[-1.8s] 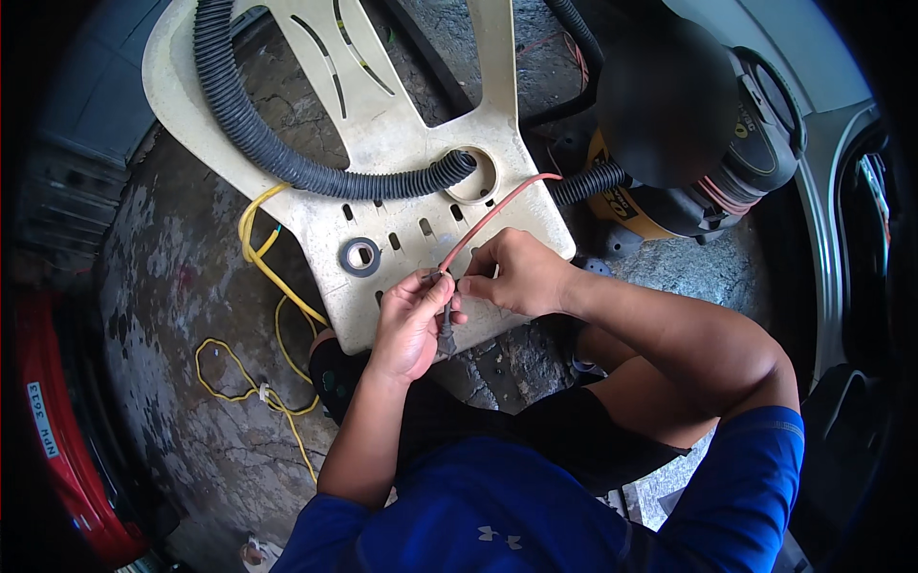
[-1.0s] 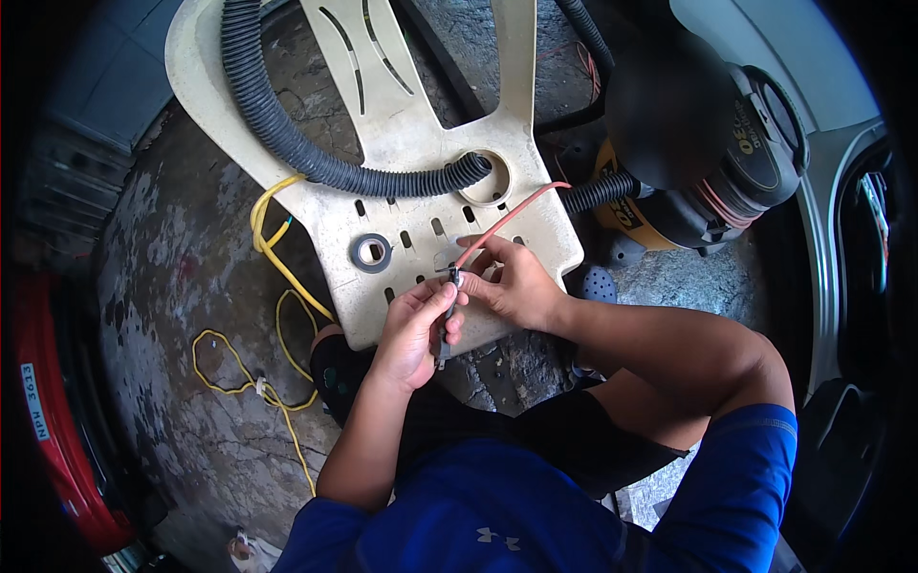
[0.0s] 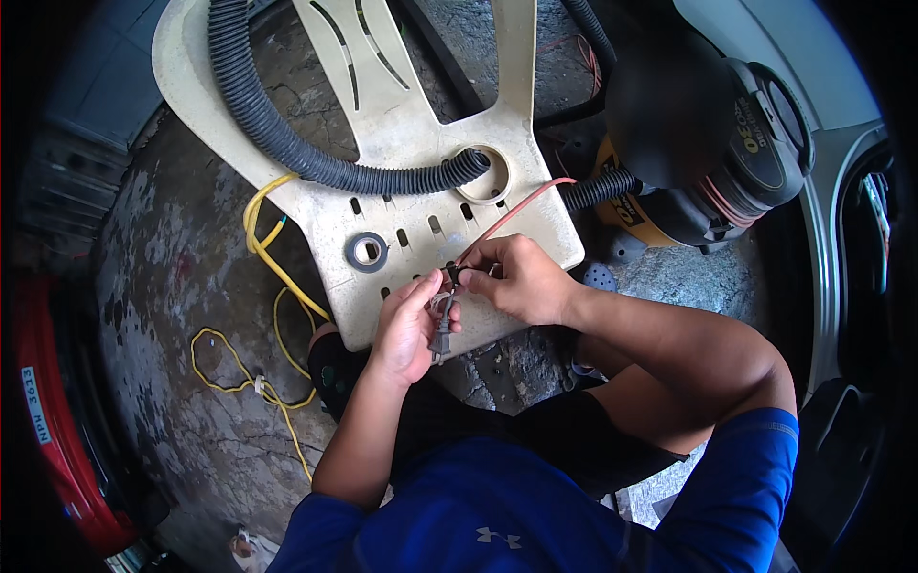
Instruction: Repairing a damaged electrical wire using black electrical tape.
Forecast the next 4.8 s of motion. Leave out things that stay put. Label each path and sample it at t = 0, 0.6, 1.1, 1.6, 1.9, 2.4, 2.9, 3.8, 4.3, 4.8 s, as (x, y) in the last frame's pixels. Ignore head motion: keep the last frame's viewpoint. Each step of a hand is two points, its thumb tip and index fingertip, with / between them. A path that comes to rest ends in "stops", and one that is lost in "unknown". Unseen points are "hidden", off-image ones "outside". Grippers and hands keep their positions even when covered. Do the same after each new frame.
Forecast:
left hand: (437, 272)/(450, 276) (463, 273)/(474, 275) (453, 273)/(464, 269) (451, 283)/(459, 275) (458, 284)/(465, 283) (461, 291)/(459, 280) (453, 271)/(471, 268) (455, 271)/(461, 252) (460, 275)/(471, 269) (460, 283)/(453, 272)
right hand: (466, 280)/(466, 274) (479, 277)/(477, 271) (481, 269)/(476, 260) (462, 281)/(459, 280) (468, 275)/(470, 264) (460, 276)/(463, 271) (473, 275)/(472, 277) (476, 265)/(472, 274) (473, 272)/(470, 267) (469, 267)/(465, 265)

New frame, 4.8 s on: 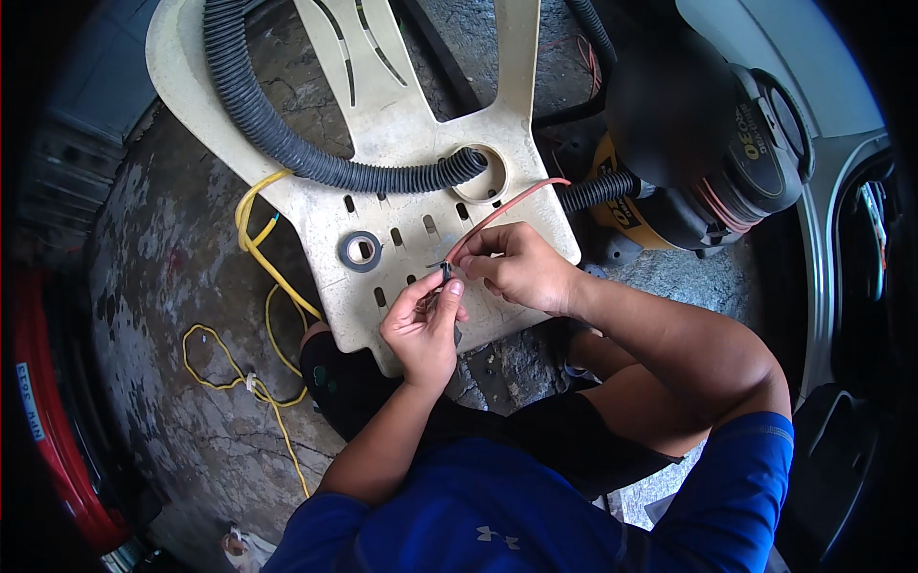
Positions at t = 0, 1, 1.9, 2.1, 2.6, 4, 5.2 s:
orange power cord with plug: (452, 255) (457, 256) (456, 260) (461, 253) (441, 264) (487, 233) (485, 258)
left hand: (454, 285)/(447, 273) (454, 285)/(444, 267) (441, 294)/(412, 263) (437, 288)/(411, 262) (418, 285)/(413, 279) (448, 272)/(442, 279) (472, 284)/(470, 280)
right hand: (463, 269)/(460, 266) (457, 277)/(457, 280) (461, 277)/(451, 250) (461, 274)/(447, 239) (444, 286)/(439, 268) (455, 260)/(465, 246) (480, 277)/(468, 266)

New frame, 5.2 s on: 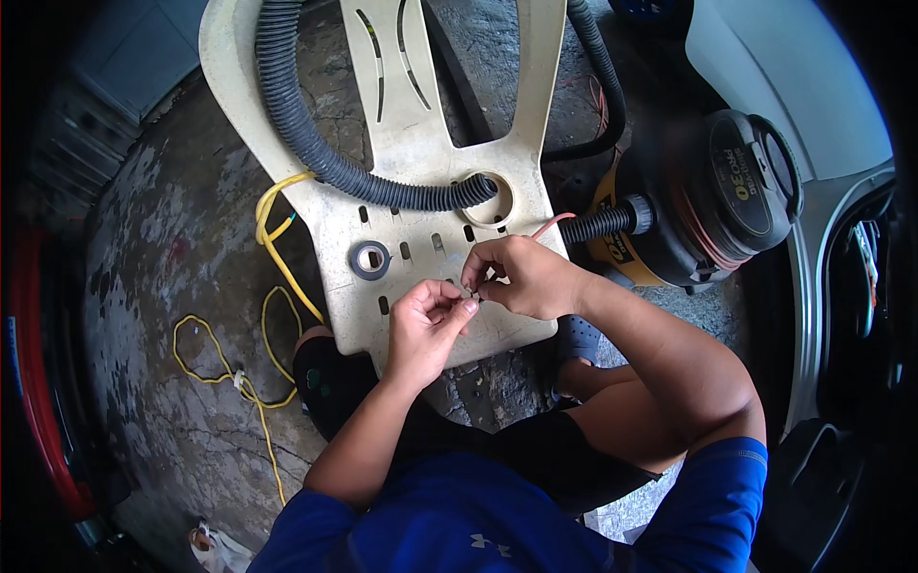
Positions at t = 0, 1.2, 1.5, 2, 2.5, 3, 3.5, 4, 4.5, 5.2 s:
orange power cord with plug: (488, 278) (516, 292) (528, 265) (579, 240) (573, 252) (558, 237) (563, 246) (567, 254) stops
left hand: (473, 300)/(472, 297) (504, 297)/(521, 305) (516, 274)/(530, 288) (581, 260)/(585, 257) (567, 252)/(580, 269) (561, 249)/(571, 259) (570, 252)/(577, 261) (569, 271)/(580, 266) (567, 281)/(577, 272) (571, 278)/(576, 270)
right hand: (481, 295)/(471, 283) (541, 303)/(524, 286) (561, 292)/(542, 278) (597, 280)/(586, 223) (595, 273)/(592, 263) (583, 283)/(561, 250) (589, 268)/(589, 257) (584, 277)/(586, 269) (583, 273)/(586, 257) (590, 283)/(587, 267)

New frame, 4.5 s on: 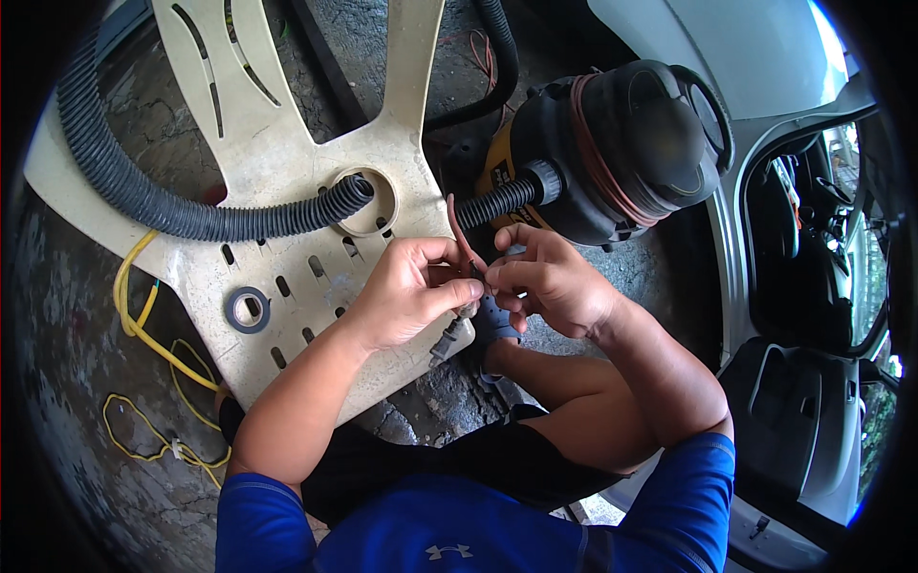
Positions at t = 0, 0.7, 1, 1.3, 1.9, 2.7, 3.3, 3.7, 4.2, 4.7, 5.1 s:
orange power cord with plug: (475, 259) (474, 255) (475, 250) (465, 245) (473, 251) (467, 244) (466, 242) (476, 249) (472, 246) (467, 242) (464, 237)
left hand: (478, 289)/(487, 273) (482, 284)/(486, 273) (482, 278)/(485, 265) (475, 273)/(476, 260) (476, 280)/(476, 263) (470, 270)/(469, 255) (473, 269)/(472, 253) (476, 277)/(477, 260) (476, 275)/(475, 259) (472, 270)/(470, 255) (472, 264)/(470, 249)
right hand: (496, 276)/(494, 251) (506, 286)/(500, 270) (509, 263)/(498, 272) (505, 272)/(488, 243) (503, 275)/(494, 267) (495, 276)/(489, 248) (496, 267)/(492, 250) (503, 265)/(506, 278) (498, 271)/(497, 276) (496, 272)/(501, 259) (504, 261)/(498, 249)

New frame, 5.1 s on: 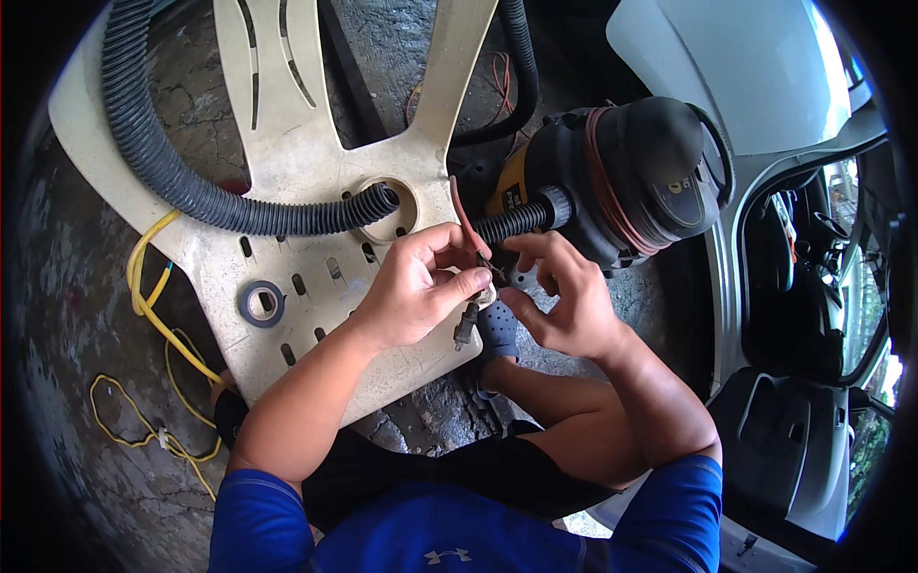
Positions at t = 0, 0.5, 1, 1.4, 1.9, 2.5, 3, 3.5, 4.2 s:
orange power cord with plug: (483, 252) (485, 253) (479, 250) (490, 259) (479, 254) (488, 260) (480, 249) (472, 245) (455, 261)
left hand: (489, 278)/(487, 264) (489, 281)/(487, 266) (486, 277)/(485, 260) (491, 288)/(494, 267) (480, 277)/(484, 262) (490, 296)/(491, 280) (483, 268)/(483, 262) (485, 264)/(482, 265) (466, 293)/(457, 283)
right hand: (518, 277)/(513, 265) (510, 283)/(518, 270) (505, 289)/(506, 266) (512, 288)/(514, 282) (504, 293)/(508, 263) (503, 281)/(510, 280) (498, 264)/(501, 264) (497, 270)/(488, 248) (474, 282)/(469, 287)

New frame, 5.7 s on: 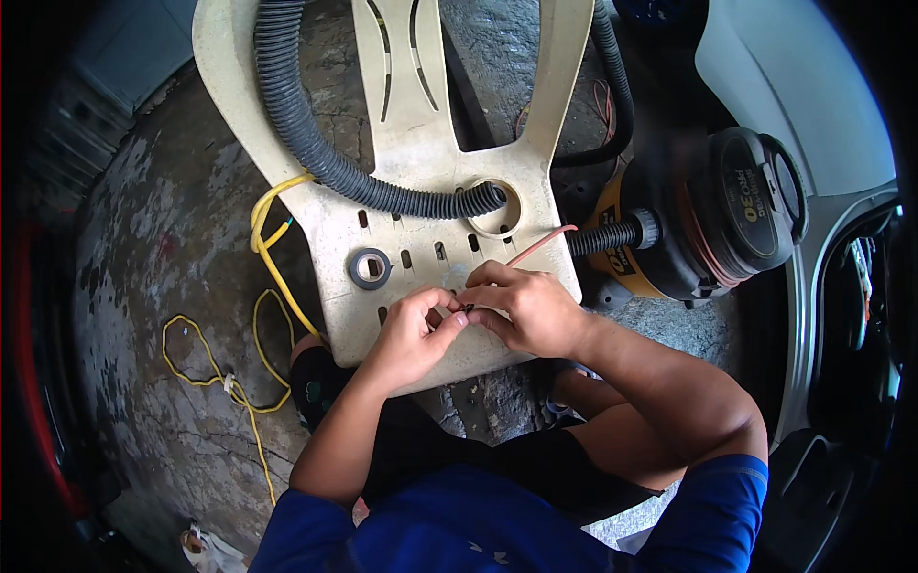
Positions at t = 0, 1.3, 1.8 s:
orange power cord with plug: (502, 271) (466, 252) (452, 276)
roll of black electrical tape: (369, 268) (402, 258) (420, 280)
left hand: (463, 316)/(459, 314) (407, 289)/(393, 272) (434, 301)/(414, 246)
right hand: (483, 317)/(468, 302) (428, 273)/(431, 253) (456, 263)/(461, 252)

